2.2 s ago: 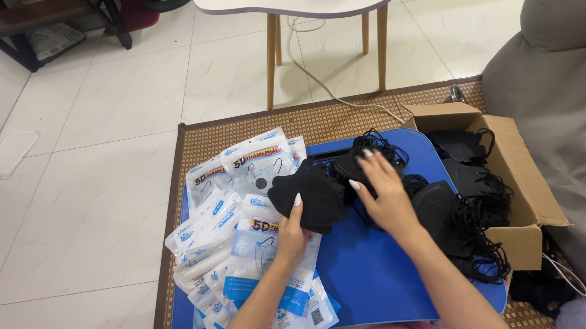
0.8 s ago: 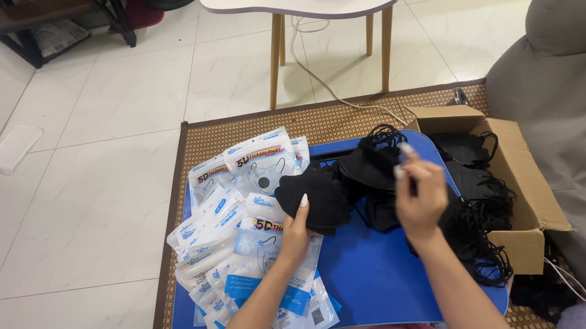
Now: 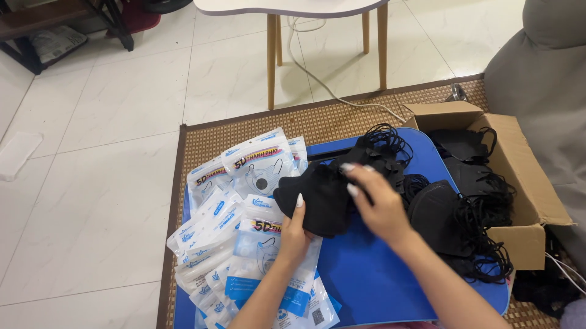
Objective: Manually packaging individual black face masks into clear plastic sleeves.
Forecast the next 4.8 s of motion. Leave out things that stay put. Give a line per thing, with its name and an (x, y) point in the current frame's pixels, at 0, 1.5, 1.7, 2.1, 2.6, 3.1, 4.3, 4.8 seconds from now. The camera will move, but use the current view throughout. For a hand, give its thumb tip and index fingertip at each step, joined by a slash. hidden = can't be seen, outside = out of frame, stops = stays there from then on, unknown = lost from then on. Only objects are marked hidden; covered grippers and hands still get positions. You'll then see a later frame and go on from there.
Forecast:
left hand: (298, 205)/(314, 196) (304, 206)/(318, 203) (301, 210)/(311, 210) (303, 205)/(311, 196) stops
right hand: (351, 190)/(346, 173) (338, 205)/(337, 191) (329, 219)/(313, 208) (343, 205)/(339, 188) (370, 184)/(374, 164) (388, 172)/(382, 158) (370, 181)/(371, 165) (372, 175)/(375, 167)

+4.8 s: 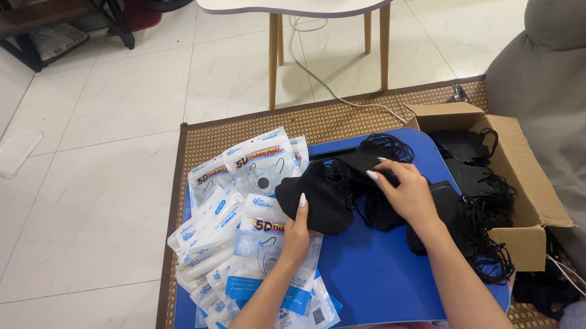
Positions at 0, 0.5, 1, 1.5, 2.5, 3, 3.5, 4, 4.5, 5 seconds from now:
black face mask: (368, 165) (368, 165) (368, 165) (368, 165) (373, 163) (403, 140) (370, 154) (319, 188) stops
left hand: (302, 203)/(312, 194) (302, 202)/(311, 193) (302, 204)/(312, 197) (302, 203)/(312, 194) (302, 204)/(311, 193) (303, 204)/(312, 195) (302, 204)/(312, 194) (304, 209)/(313, 201) (301, 208)/(317, 210) (304, 204)/(309, 200)
right hand: (374, 174)/(377, 166) (368, 189)/(373, 164) (375, 190)/(373, 170) (377, 197)/(372, 172) (383, 180)/(377, 170) (436, 152)/(428, 149) (403, 164)/(395, 160) (332, 214)/(328, 210) (329, 216)/(327, 214) (332, 218)/(330, 216)

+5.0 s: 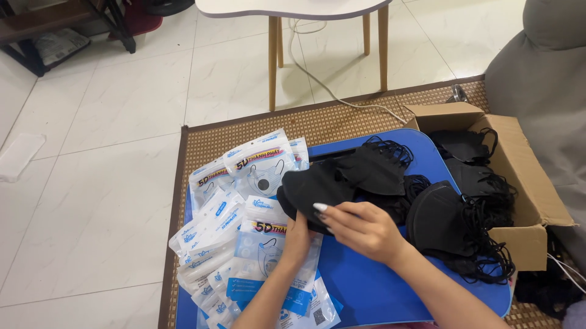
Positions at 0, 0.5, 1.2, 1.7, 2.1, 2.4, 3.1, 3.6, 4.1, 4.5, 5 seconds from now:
black face mask: (374, 171) (374, 171) (374, 171) (362, 163) (315, 194) hidden hidden hidden hidden hidden hidden
left hand: (303, 204)/(308, 201) (300, 208)/(308, 200) (302, 200)/(314, 208) (307, 207)/(312, 195) (300, 215)/(311, 202) (303, 208)/(312, 196) (290, 215)/(308, 202) (283, 210)/(316, 196) (306, 215)/(311, 200) stops
right hand: (330, 218)/(328, 215) (327, 221)/(324, 216) (371, 194)/(371, 169) (376, 191)/(374, 176) (322, 220)/(310, 203) (341, 212)/(333, 195) (331, 217)/(317, 194) (336, 213)/(322, 191) (323, 225)/(315, 196) (337, 214)/(322, 194) (359, 198)/(354, 179)

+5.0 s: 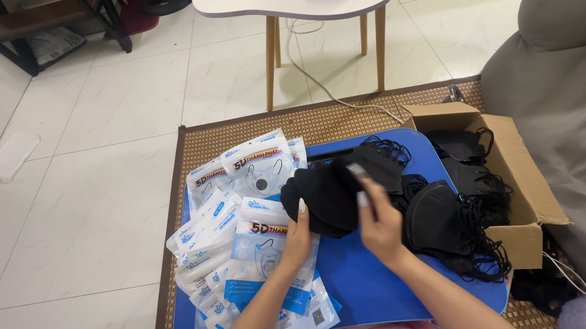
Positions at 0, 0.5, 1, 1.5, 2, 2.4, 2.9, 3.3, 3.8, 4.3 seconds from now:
left hand: (303, 213)/(311, 204) (301, 210)/(312, 201) (300, 214)/(312, 205) (292, 211)/(315, 200) (296, 212)/(323, 213) (295, 215)/(315, 219) (307, 218)/(316, 213) (304, 218)/(315, 208) (302, 212)/(328, 215) (310, 215)/(320, 214)
right hand: (358, 198)/(354, 179) (329, 217)/(319, 191) (342, 212)/(328, 188) (333, 218)/(317, 194) (331, 219)/(321, 193) (330, 223)/(322, 195) (355, 205)/(349, 183) (339, 219)/(323, 199) (336, 215)/(325, 188) (323, 229)/(322, 194)

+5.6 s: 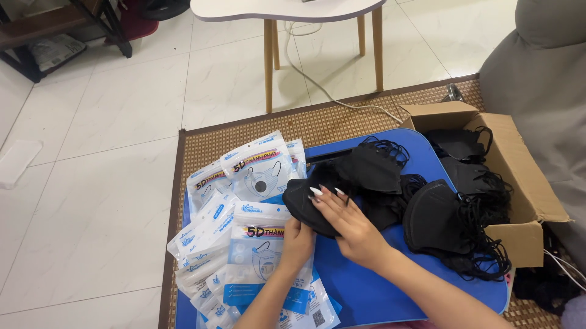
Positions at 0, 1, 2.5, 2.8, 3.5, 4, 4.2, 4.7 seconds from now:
left hand: (303, 212)/(322, 221) (299, 213)/(322, 217) (314, 214)/(323, 201) (308, 214)/(322, 203) (310, 211)/(323, 203) (305, 214)/(320, 205) (302, 211)/(321, 198) (304, 210)/(321, 209)
right hand: (338, 219)/(315, 198) (331, 225)/(323, 193) (340, 214)/(330, 186) (328, 223)/(330, 184) (354, 207)/(352, 181) (333, 218)/(317, 194) (333, 217)/(321, 190) (329, 226)/(321, 194)

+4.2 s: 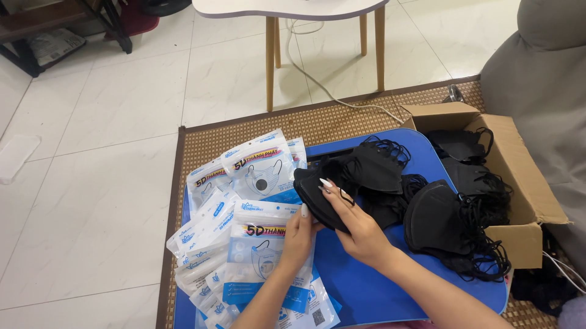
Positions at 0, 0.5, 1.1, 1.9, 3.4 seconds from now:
stack of black face masks: (323, 196) (322, 198) (330, 192) (324, 193) (315, 206)
left hand: (303, 210)/(323, 198) (305, 210)/(323, 208) (311, 206)/(322, 199) (311, 208)/(323, 199) (305, 215)/(310, 199)
right hand: (335, 217)/(324, 189) (331, 226)/(324, 193) (374, 199)/(377, 178) (336, 216)/(329, 183) (313, 250)/(315, 203)

